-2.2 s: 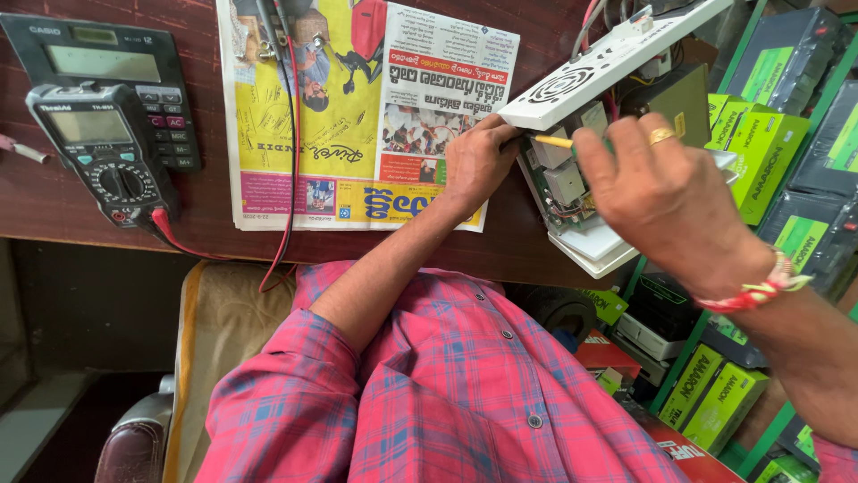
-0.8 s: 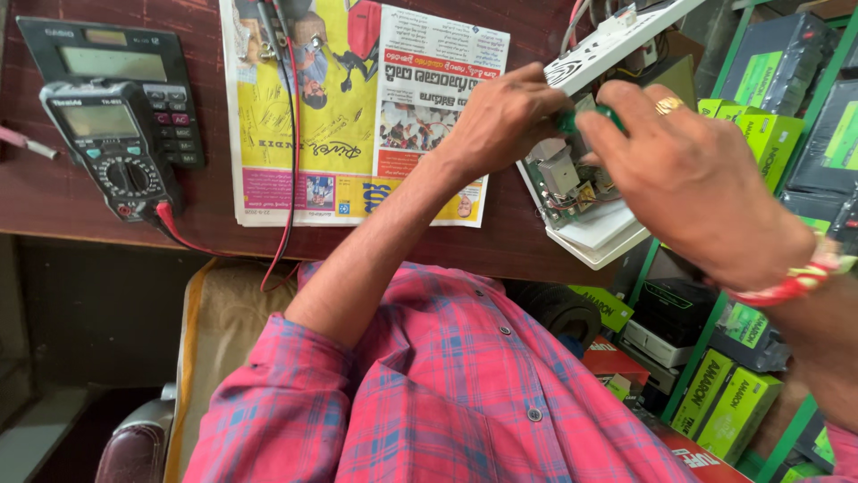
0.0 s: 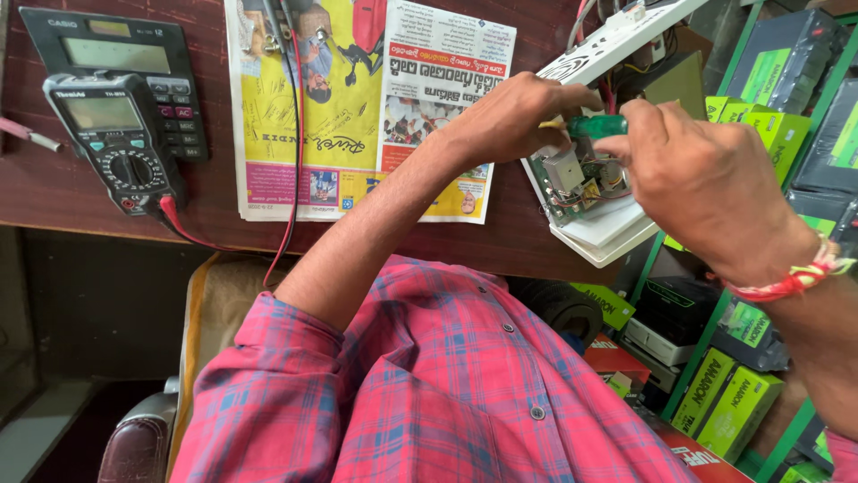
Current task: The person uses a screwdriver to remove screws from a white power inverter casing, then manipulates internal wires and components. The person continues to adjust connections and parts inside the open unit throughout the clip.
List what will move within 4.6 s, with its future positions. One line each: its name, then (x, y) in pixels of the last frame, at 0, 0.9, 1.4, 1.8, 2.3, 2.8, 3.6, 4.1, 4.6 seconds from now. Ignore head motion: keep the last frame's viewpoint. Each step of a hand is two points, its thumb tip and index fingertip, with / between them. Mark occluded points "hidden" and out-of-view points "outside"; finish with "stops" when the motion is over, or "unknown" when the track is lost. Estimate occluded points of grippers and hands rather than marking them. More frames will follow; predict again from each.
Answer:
left hand: (564, 135)/(591, 109) (561, 125)/(567, 115) (565, 132)/(573, 117) (562, 130)/(587, 114) (566, 130)/(579, 116) (569, 135)/(582, 115) (566, 133)/(574, 116) stops
right hand: (603, 142)/(641, 130) (592, 159)/(661, 152) (630, 133)/(683, 143) (611, 150)/(671, 152) (606, 147)/(670, 143) (620, 128)/(666, 128) (651, 152)/(615, 119) (645, 146)/(626, 117) (627, 151)/(619, 108)

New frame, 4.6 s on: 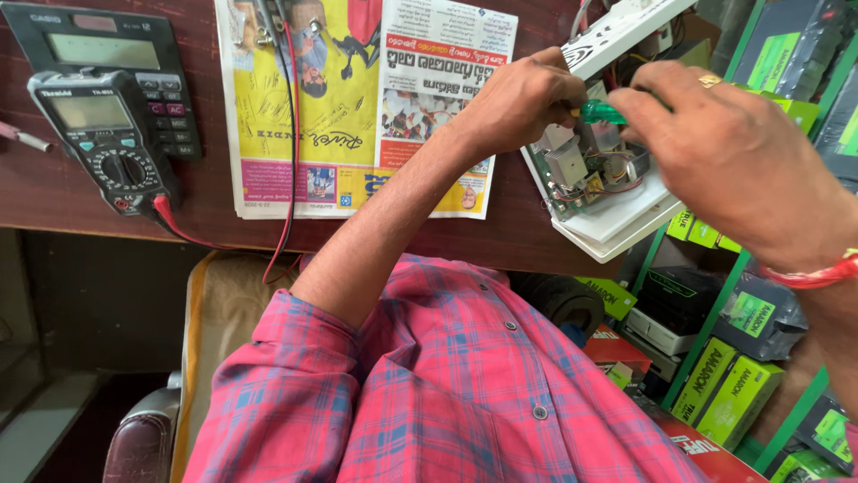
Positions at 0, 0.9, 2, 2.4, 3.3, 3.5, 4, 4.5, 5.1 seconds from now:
screwdriver with green handle and yellow shaft: (583, 111) (576, 109) (584, 115) (562, 117) (626, 176) (562, 157) (451, 120) (476, 105) (506, 158)
left hand: (567, 118)/(575, 102) (567, 121)/(573, 100) (572, 126)/(584, 107) (481, 118)/(494, 94) (335, 101)/(326, 96) (345, 119)/(336, 115) (304, 75)/(287, 58) (494, 158)/(491, 144) (562, 178)/(566, 147)
right hand: (635, 144)/(626, 99) (624, 114)/(617, 98) (605, 132)/(601, 106) (600, 134)/(614, 118) (660, 220)/(676, 190) (585, 235)/(599, 177) (427, 186)/(461, 128) (561, 230)/(568, 236) (596, 250)/(602, 243)

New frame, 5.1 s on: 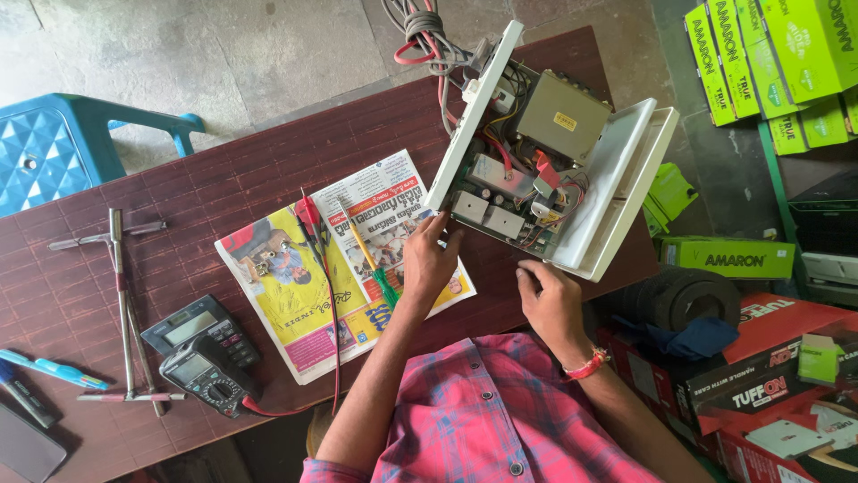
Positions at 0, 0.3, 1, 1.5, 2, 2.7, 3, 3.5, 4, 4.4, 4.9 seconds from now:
thin wire bundle with white connector: (570, 195) (570, 195) (570, 195) (570, 195) (570, 195) (570, 195) (570, 195) (570, 195) (544, 192) (534, 210) (543, 217)
black strap lead with metal lug: (542, 205) (542, 205) (542, 205) (542, 205) (542, 205) (542, 205) (542, 205) (515, 204) stops
left hand: (459, 233)/(448, 210) (467, 245)/(458, 228) (472, 221)/(473, 215) (500, 248)/(488, 241) (495, 248)/(486, 249) (536, 269)/(526, 258) (517, 257)/(513, 242) (495, 212)/(485, 207) (507, 223)/(500, 218) (511, 236)/(515, 229) (536, 250)/(522, 232)
right hand: (520, 271)/(523, 263) (513, 251)/(523, 243) unknown

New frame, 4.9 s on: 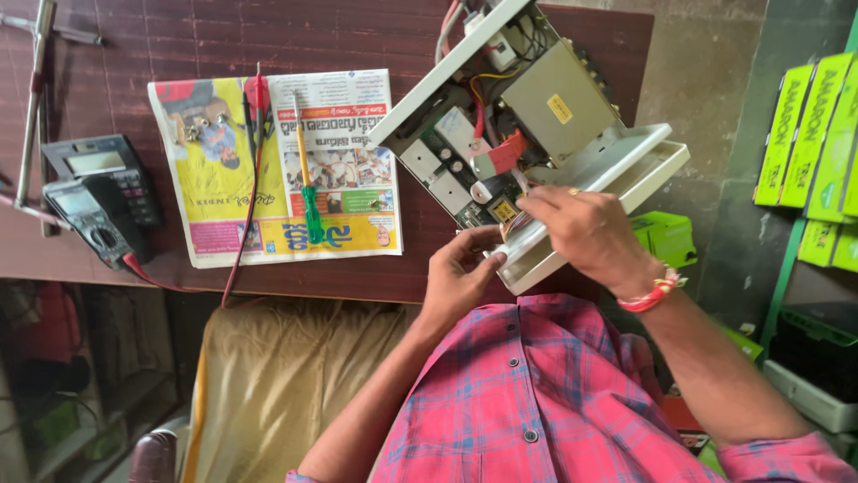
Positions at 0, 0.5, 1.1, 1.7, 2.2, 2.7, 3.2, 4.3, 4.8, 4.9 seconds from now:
thin wire bundle with white connector: (513, 223) (583, 177) (557, 208) (551, 202) (561, 200) hidden hidden hidden hidden hidden
black strap lead with metal lug: (487, 189) (487, 189) (487, 189) (485, 194) (486, 188) (495, 193) (502, 195) (484, 132) (474, 133) (474, 134)
left hand: (500, 255)/(495, 227) (496, 251)/(490, 226) (505, 233)/(508, 218) (511, 203)/(505, 203) (507, 192)/(510, 192) (507, 198)/(502, 194) (518, 198)/(518, 190) (526, 154)/(510, 152) (528, 149)/(510, 143) (524, 141)/(508, 149)
right hand: (547, 212)/(526, 197) (596, 180)/(595, 167) (546, 207)/(540, 191) (548, 191)/(553, 184) (546, 188)/(549, 180) (540, 212)/(535, 191) (534, 243)/(530, 213) (540, 245)/(539, 224) (539, 137)/(539, 123) (541, 133)/(539, 117)

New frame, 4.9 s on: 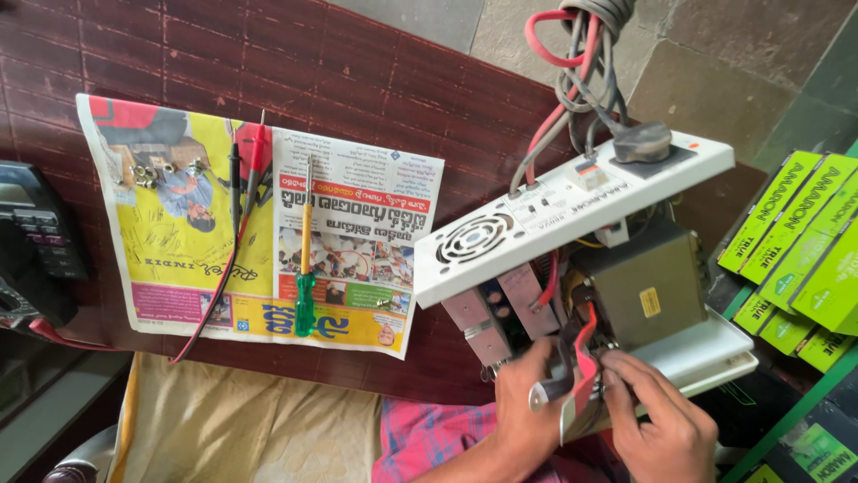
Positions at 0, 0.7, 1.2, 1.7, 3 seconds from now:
black strap lead with metal lug: (547, 392) (545, 397) (530, 369) (547, 415) (542, 387)
left hand: (589, 370)/(563, 359) (566, 400)/(573, 376) (556, 390)/(574, 378) (593, 433)/(585, 427) (566, 409)/(550, 410)
right hand: (613, 373)/(615, 353) (589, 474)/(609, 413) outside/(653, 461) (654, 474)/(643, 461) (606, 412)/(611, 403)

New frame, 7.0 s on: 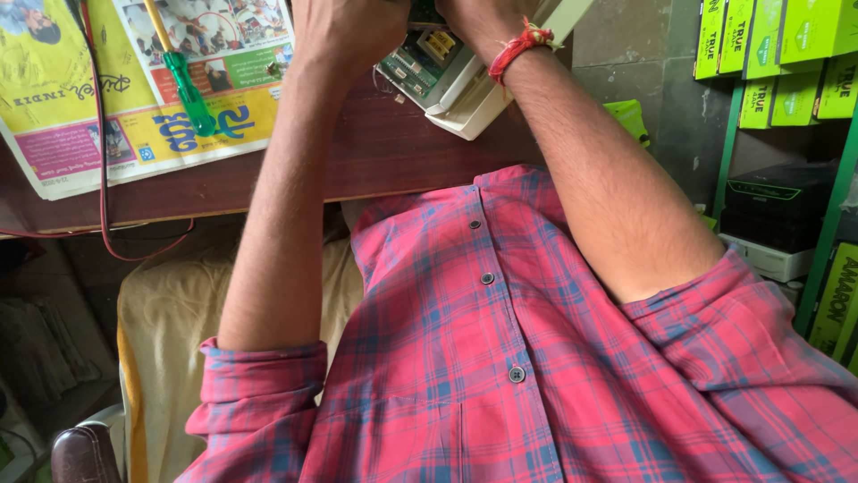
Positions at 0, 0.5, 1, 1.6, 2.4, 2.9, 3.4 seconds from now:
black strap lead with metal lug: hidden hidden outside outside (422, 15) outside (417, 34)

